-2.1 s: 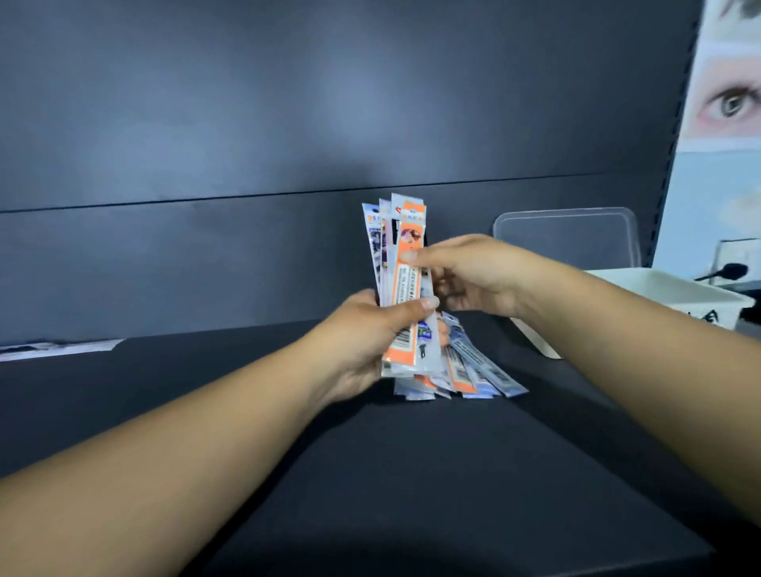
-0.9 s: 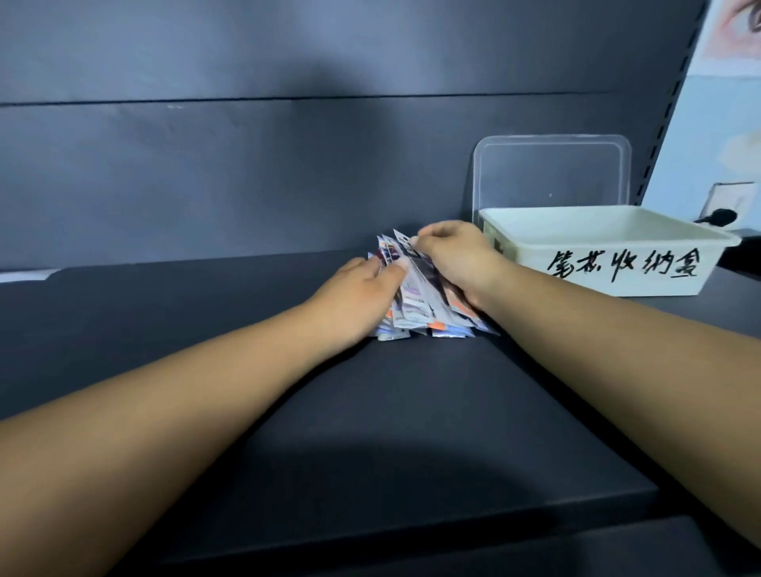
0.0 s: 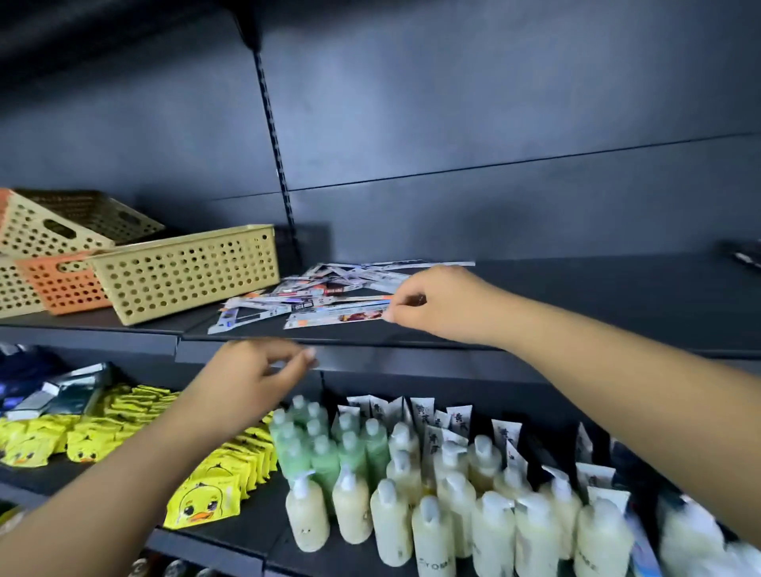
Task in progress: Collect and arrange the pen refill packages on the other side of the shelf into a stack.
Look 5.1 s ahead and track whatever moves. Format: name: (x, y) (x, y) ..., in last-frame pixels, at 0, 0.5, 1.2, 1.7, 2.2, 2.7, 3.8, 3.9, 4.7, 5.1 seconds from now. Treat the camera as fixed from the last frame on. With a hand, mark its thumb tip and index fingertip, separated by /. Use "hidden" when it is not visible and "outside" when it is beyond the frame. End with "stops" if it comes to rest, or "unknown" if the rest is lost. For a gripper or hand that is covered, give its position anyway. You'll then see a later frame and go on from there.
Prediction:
red-label pen refill package: hidden hidden hidden (275, 285) (283, 276) (247, 253) (234, 219) (210, 231) (207, 241) (206, 246)
purple pen refill packages: hidden hidden (261, 298) (305, 296) (309, 284) (269, 275) (269, 275) (269, 275) (279, 258) (286, 256)
orange pen refill package: hidden hidden (234, 282) (216, 275) (251, 282) (260, 275) stops
left hand: (320, 343)/(321, 363) (221, 314)/(226, 325) (249, 278)/(255, 282) (236, 286)/(246, 285) (269, 283)/(284, 284) (280, 239)/(294, 252) (239, 218)/(249, 222) (257, 229)/(267, 232) (266, 238)/(262, 239) (262, 252)/(274, 264)
right hand: (382, 308)/(394, 322) (267, 305)/(284, 310) (255, 305)/(267, 297) (283, 290)/(299, 284) (295, 275)/(305, 261) (281, 229)/(291, 223) (290, 253)/(292, 249) (273, 267)/(271, 265) (286, 267)/(285, 262) (286, 266)/(289, 261)

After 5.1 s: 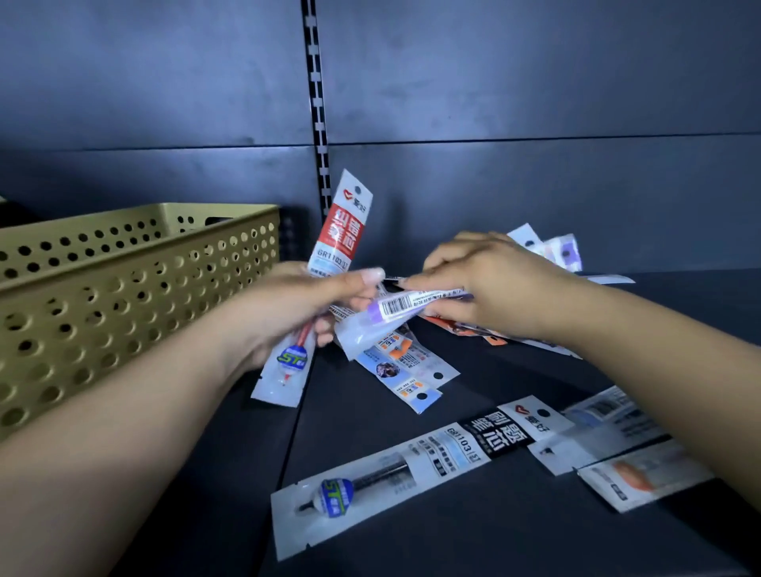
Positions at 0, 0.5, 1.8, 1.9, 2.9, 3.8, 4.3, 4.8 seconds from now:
red-label pen refill package: (316, 285) (313, 278) (275, 226) (277, 231) (345, 242) (232, 219) (247, 213) (233, 171)
purple pen refill packages: (458, 292) (417, 235) (295, 241) (295, 245) (376, 250) hidden hidden hidden
light blue pen refill package: (383, 366) (383, 366) (378, 356) (383, 356) (407, 274) (288, 218) (298, 234) (304, 209)
orange pen refill package: (386, 341) (386, 341) (386, 341) (386, 341) (386, 341) (354, 356) (395, 274) (430, 294)
left hand: (382, 279)/(376, 299) (369, 292)/(374, 294) (330, 238)/(325, 233) (334, 246)/(329, 239) (402, 290)/(416, 283) (327, 248)/(329, 211) (340, 242)/(340, 233) (364, 229)/(331, 237)
right hand: (416, 305)/(397, 290) (431, 262)/(420, 217) (368, 359)/(416, 358) (377, 360)/(421, 364) (438, 233)/(439, 171) (367, 371)/(376, 359) (430, 253)/(432, 263) (470, 208)/(457, 176)

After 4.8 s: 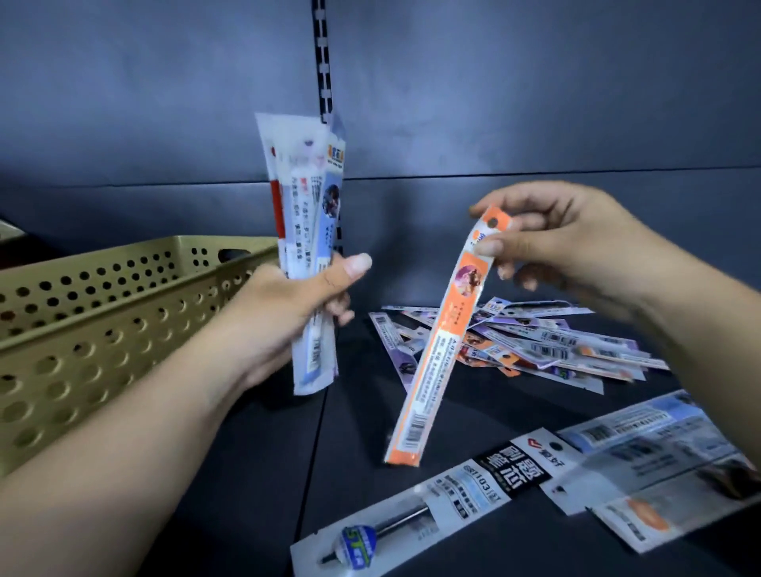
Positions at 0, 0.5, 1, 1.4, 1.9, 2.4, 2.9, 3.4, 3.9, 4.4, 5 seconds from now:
red-label pen refill package: (281, 238) (333, 280) (296, 264) (266, 252) (277, 261) (453, 281) (585, 395) (546, 424) (548, 428) (682, 354) (539, 274)
light blue pen refill package: (323, 250) (358, 291) (321, 281) hidden hidden hidden hidden hidden hidden hidden hidden
orange pen refill package: (448, 333) (373, 293) (333, 280) (307, 253) (314, 264) (475, 313) (577, 428) (554, 465) (559, 468) (698, 402) (530, 319)
black-label pen refill package: (442, 501) (442, 501) (435, 473) (446, 308) (456, 299) (651, 360) (671, 415) (671, 447) (655, 352) (696, 277) (745, 301)
wide cartoon-printed pen refill package: (684, 500) (684, 500) (684, 500) (684, 500) (684, 500) (684, 500) (684, 500) (670, 459) (657, 383) (624, 297) (629, 358)
left hand: (382, 268)/(349, 276) (413, 335)/(397, 306) (370, 281)/(357, 279) (341, 236)/(319, 253) (350, 247)/(331, 264) (551, 291)/(531, 316) (680, 387)/(587, 386) (647, 417)/(560, 418) (660, 415)/(565, 417) outside (683, 384)/(505, 334)
right hand: (485, 251)/(471, 219) (423, 262)/(450, 206) (459, 479)/(460, 450) (416, 303)/(432, 312) (433, 315)/(445, 315) (663, 388)/(621, 388) (688, 445)/(605, 405) outside/(689, 462) (687, 413)/(686, 403) (654, 279)/(664, 286) outside/(696, 325)

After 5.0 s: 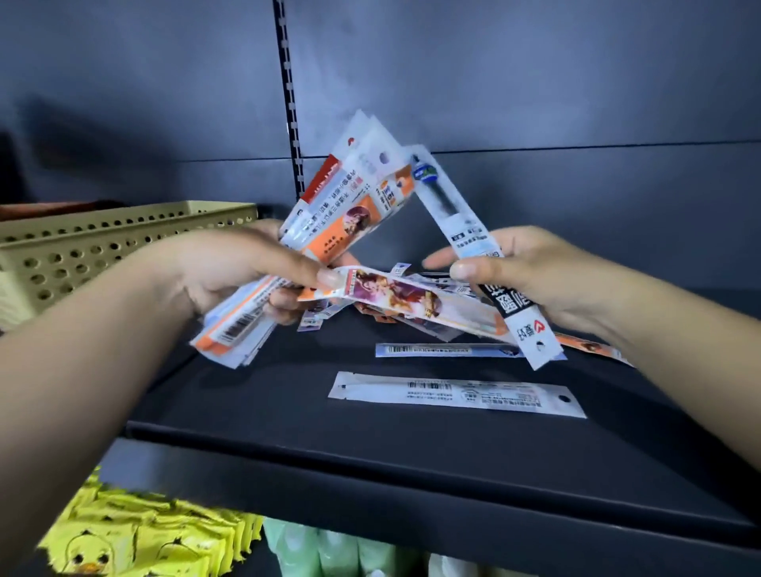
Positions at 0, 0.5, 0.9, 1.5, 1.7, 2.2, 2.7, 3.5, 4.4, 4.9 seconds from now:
red-label pen refill package: (297, 220) (309, 223) (296, 212) (316, 213) (335, 217) (331, 206) (254, 242) (307, 243) (380, 177) (395, 223)
orange pen refill package: (312, 256) (326, 252) (324, 231) (355, 235) (373, 234) (357, 242) (287, 265) (331, 278) (409, 205) hidden
black-label pen refill package: (484, 256) (458, 312) (511, 210) (534, 196) (515, 208) (470, 287) (474, 339) (492, 302) (533, 139) (486, 222)
wide cartoon-printed pen refill package: (416, 300) (411, 306) (404, 265) hidden hidden hidden (371, 333) hidden (527, 206) (473, 219)
black-label pen refill package: (458, 394) (458, 394) (458, 394) (458, 394) (458, 394) (458, 394) (456, 394) (485, 337) (440, 194) (445, 250)
left hand: (329, 290)/(333, 274) (371, 310)/(375, 271) (369, 255)/(368, 232) (393, 208)/(393, 226) (418, 246)/(411, 229) (395, 298)/(391, 261) (326, 258)/(313, 257) (391, 304)/(384, 277) (463, 226)/(446, 203) (456, 207)/(483, 216)
right hand: (447, 286)/(426, 269) (407, 332)/(417, 330) (491, 171)/(457, 234) (467, 196)/(468, 206) (448, 205)/(446, 218) (475, 296)/(436, 232) (438, 383)/(430, 324) (468, 351)/(490, 338) (491, 115)/(474, 150) (459, 186)/(446, 214)

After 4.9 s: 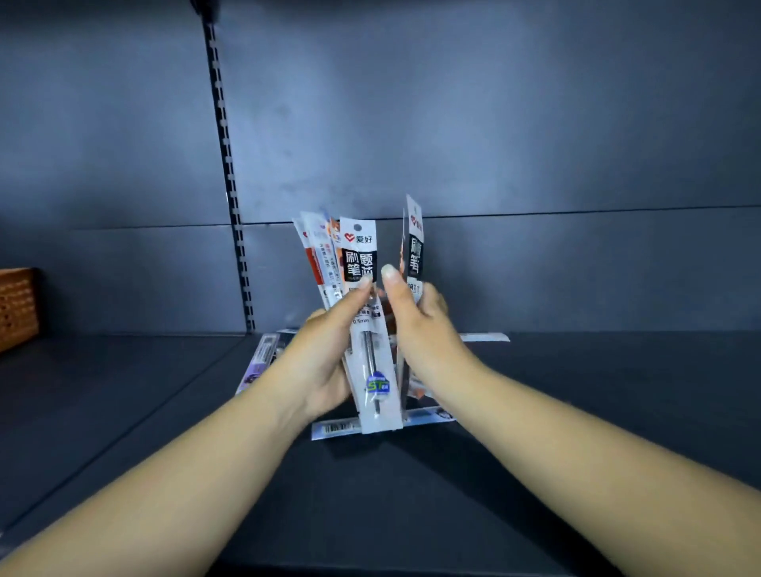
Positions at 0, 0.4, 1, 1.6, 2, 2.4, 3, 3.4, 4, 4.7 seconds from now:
red-label pen refill package: (323, 297) (347, 319) hidden hidden (259, 282) (277, 299) (317, 285) (323, 272) (228, 259) (250, 279)
black-label pen refill package: (411, 292) (400, 331) (403, 351) (314, 273) (298, 291) (299, 308) hidden hidden hidden hidden
wide cartoon-printed pen refill package: (402, 285) (382, 308) hidden hidden hidden hidden hidden hidden hidden hidden
black-label pen refill package: (370, 324) (391, 354) (372, 380) (332, 311) (307, 318) (309, 309) (337, 297) (343, 288) (252, 269) (268, 293)
light blue pen refill package: (398, 420) (398, 420) (398, 420) (398, 420) (398, 420) (413, 413) (450, 353) (482, 392) (395, 386) hidden
orange pen refill package: (487, 407) (487, 407) (487, 407) (487, 407) (487, 407) (487, 407) (487, 407) (483, 390) (386, 388) hidden
left hand: (380, 282)/(407, 287) (399, 295)/(420, 311) (389, 342)/(408, 344) (355, 282)/(348, 258) (342, 302)/(332, 275) (355, 324)/(348, 306) (370, 313)/(371, 302) (382, 308)/(382, 292) (280, 264)/(277, 263) (303, 288)/(292, 297)
right hand: (381, 262)/(376, 283) (378, 286)/(380, 309) (366, 293)/(362, 307) (352, 341)/(346, 349) (360, 347)/(360, 358) (418, 422)/(431, 414) (453, 351)/(471, 364) (460, 410)/(483, 403) (357, 321)/(353, 303) (352, 363)/(376, 359)

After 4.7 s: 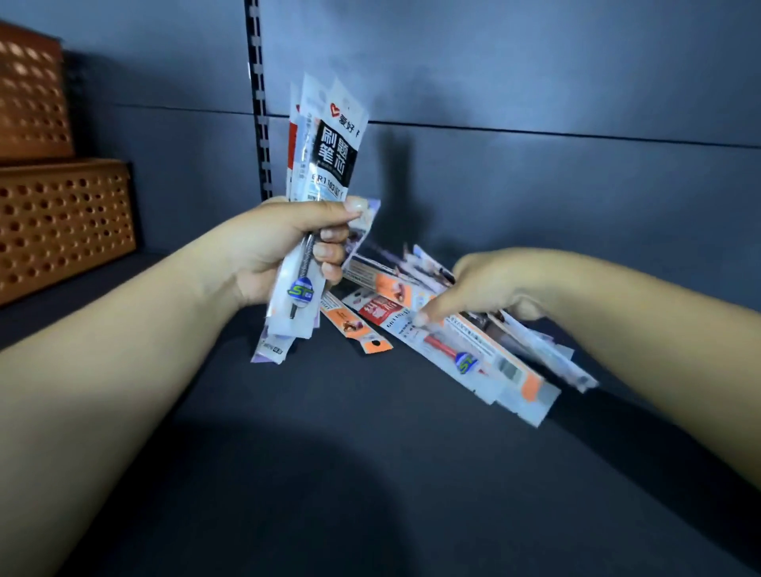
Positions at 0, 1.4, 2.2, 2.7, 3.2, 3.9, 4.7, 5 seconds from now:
red-label pen refill package: (290, 184) (277, 188) (343, 217) (363, 204) (369, 219) hidden hidden hidden
orange pen refill package: hidden hidden hidden hidden (394, 229) (416, 243) (566, 208) hidden
black-label pen refill package: (319, 208) (313, 210) (380, 234) (402, 215) (409, 230) (435, 238) (592, 203) outside
light blue pen refill package: hidden (534, 279) (563, 254) (547, 241) (448, 254) (457, 257) (617, 233) outside
orange pen refill package: hidden hidden (535, 279) (519, 275) hidden hidden hidden outside
handful of mixed pen refill packages: (464, 327) (524, 286) (524, 242) (505, 229) (434, 230) (443, 239) (622, 212) outside
left hand: (364, 208)/(350, 220) (359, 190)/(330, 205) (422, 221)/(419, 227) (467, 237)/(451, 223) (451, 272)/(467, 249) (490, 325)/(472, 274) (602, 279)/(551, 230) outside
right hand: (410, 318)/(434, 314) (469, 259)/(473, 259) (520, 210)/(518, 198) (495, 152)/(512, 169) (421, 129)/(399, 150) (401, 169)/(404, 183) (568, 118)/(595, 137) outside

